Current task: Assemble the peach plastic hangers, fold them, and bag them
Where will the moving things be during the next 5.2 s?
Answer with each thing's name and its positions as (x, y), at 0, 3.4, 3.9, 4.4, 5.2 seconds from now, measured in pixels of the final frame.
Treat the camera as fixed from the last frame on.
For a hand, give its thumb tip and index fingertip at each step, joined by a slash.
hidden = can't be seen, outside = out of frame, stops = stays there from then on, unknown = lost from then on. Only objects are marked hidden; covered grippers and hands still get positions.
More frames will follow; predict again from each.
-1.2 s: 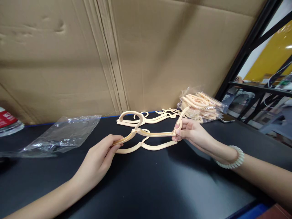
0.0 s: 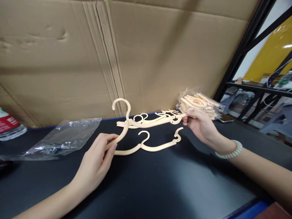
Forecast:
peach plastic hanger: (128, 122) (144, 143) stops
left hand: (117, 144)/(119, 139) (121, 160)/(130, 153) (120, 161)/(129, 156) (121, 163)/(129, 157) (128, 131)/(128, 128)

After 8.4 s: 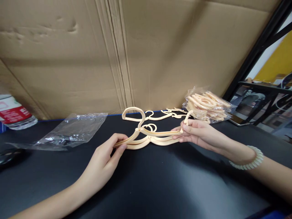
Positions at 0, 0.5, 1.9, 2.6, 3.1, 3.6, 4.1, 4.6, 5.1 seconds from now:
peach plastic hanger: (138, 130) (141, 132) (141, 126) (147, 138) (148, 150) (151, 142) (150, 141) (151, 138) (151, 137)
peach hanger extension piece: (186, 120) (184, 121) (189, 114) (191, 136) (190, 150) hidden hidden hidden hidden
left hand: (128, 144)/(129, 143) (129, 144)/(130, 143) (129, 147)/(129, 143) (128, 149)/(130, 145) (130, 153)/(132, 153) (126, 150)/(133, 151) (125, 151)/(135, 152) (129, 154)/(141, 145) (129, 154)/(140, 147)
right hand: (180, 126)/(179, 131) (179, 129)/(183, 134) (179, 126)/(182, 127) (201, 110)/(202, 106) (177, 157)/(181, 156) (179, 142)/(178, 141) (178, 139)/(170, 136) (179, 136)/(171, 134) (179, 130)/(174, 128)

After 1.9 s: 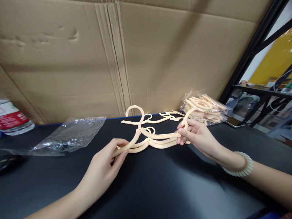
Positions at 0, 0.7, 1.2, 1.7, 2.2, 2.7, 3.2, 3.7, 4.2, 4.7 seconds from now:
peach plastic hanger: (139, 130) (145, 141) (146, 154) (150, 145) (148, 144) (150, 142) stops
peach hanger extension piece: (186, 117) (188, 139) (188, 153) hidden hidden hidden hidden (191, 135) stops
left hand: (128, 151)/(128, 147) (127, 153)/(129, 148) (129, 157)/(131, 156) (125, 154)/(132, 155) (124, 155)/(134, 156) (128, 158)/(139, 149) (128, 158)/(139, 150) (128, 158)/(138, 153) (130, 139)/(133, 133) (137, 121)/(136, 119)
right hand: (177, 129)/(179, 130) (197, 113)/(198, 109) (175, 160)/(179, 159) (177, 145)/(176, 144) (176, 142)/(168, 139) (177, 139)/(170, 137) (177, 133)/(172, 131) (181, 124)/(176, 124) (176, 126)/(177, 126) (185, 114)/(178, 110)

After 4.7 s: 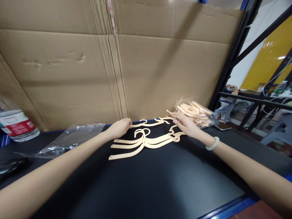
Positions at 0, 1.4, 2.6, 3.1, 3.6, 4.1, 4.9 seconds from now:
peach plastic hanger: (143, 125) (135, 140) (135, 140) (137, 144) (134, 134) (136, 135) (143, 150)
peach hanger extension piece: (172, 114) (172, 121) (169, 125) (169, 127) (170, 123) (181, 130) hidden
left hand: (133, 126)/(132, 125) (127, 152)/(129, 151) (125, 153)/(127, 152) (125, 153)/(127, 152) (125, 151)/(129, 148) (125, 152)/(127, 149) (128, 163)/(135, 161)
right hand: (173, 120)/(168, 116) (169, 129)/(176, 122) (167, 134)/(170, 134) (165, 138)/(170, 137) (165, 134)/(168, 133) (187, 115)/(185, 118) (171, 153)/(171, 152)

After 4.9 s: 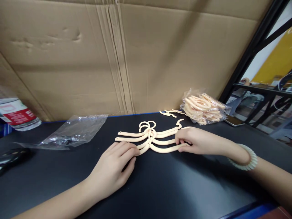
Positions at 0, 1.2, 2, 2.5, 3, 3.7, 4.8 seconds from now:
peach plastic hanger: (151, 136) (150, 127) (149, 124) (149, 124) (149, 124) (149, 124) (151, 123)
peach plastic hanger: (151, 132) (149, 124) (148, 122) (148, 122) (148, 122) (148, 122) (150, 120)
peach plastic hanger: (151, 141) (149, 129) (148, 127) (148, 127) (148, 127) (148, 127) (151, 125)
peach plastic hanger: (150, 145) (149, 131) (148, 129) (148, 129) (148, 129) (148, 129) (151, 127)
left hand: (133, 157)/(141, 155) (137, 157)/(142, 146) (136, 157)/(141, 146) (135, 157)/(141, 145) (135, 158)/(142, 148) (136, 159)/(144, 150) (137, 159)/(141, 145)
right hand: (179, 149)/(180, 147) (174, 129)/(167, 127) (177, 130)/(168, 131) (180, 132)/(168, 132) (177, 135)/(173, 138) (175, 139)/(170, 142) (169, 139)/(164, 127)

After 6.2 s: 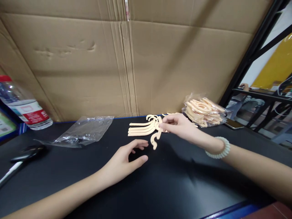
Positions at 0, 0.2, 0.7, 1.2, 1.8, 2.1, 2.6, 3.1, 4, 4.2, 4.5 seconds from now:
peach plastic hanger: (155, 129) (155, 129) (156, 128) (161, 128) (174, 127) (175, 129) (173, 132) (174, 135) (174, 139) (174, 140) (173, 134)
peach hanger extension piece: hidden (189, 126) (189, 126) (196, 130) hidden hidden hidden hidden hidden hidden hidden
peach hanger extension piece: (156, 136) (148, 148) (124, 131) (123, 132) (124, 134) (125, 135) (128, 133) (130, 133) (129, 136) (127, 137) (124, 138)
left hand: (147, 156)/(150, 146) (150, 157)/(150, 156) (136, 139)/(133, 141) (135, 139)/(132, 141) (138, 140)/(137, 141) (138, 141)/(135, 142) (138, 142)/(136, 143) (141, 145)/(137, 145) (141, 150)/(135, 149) (141, 149)/(134, 149) (140, 145)/(133, 147)
right hand: (159, 125)/(162, 130) (148, 134)/(152, 139) (159, 132)/(158, 130) (163, 132)/(162, 131) (173, 130)/(172, 128) (174, 132)/(173, 128) (175, 135)/(171, 134) (175, 137)/(171, 136) (174, 140)/(169, 141) (174, 141)/(169, 141) (174, 137)/(172, 135)

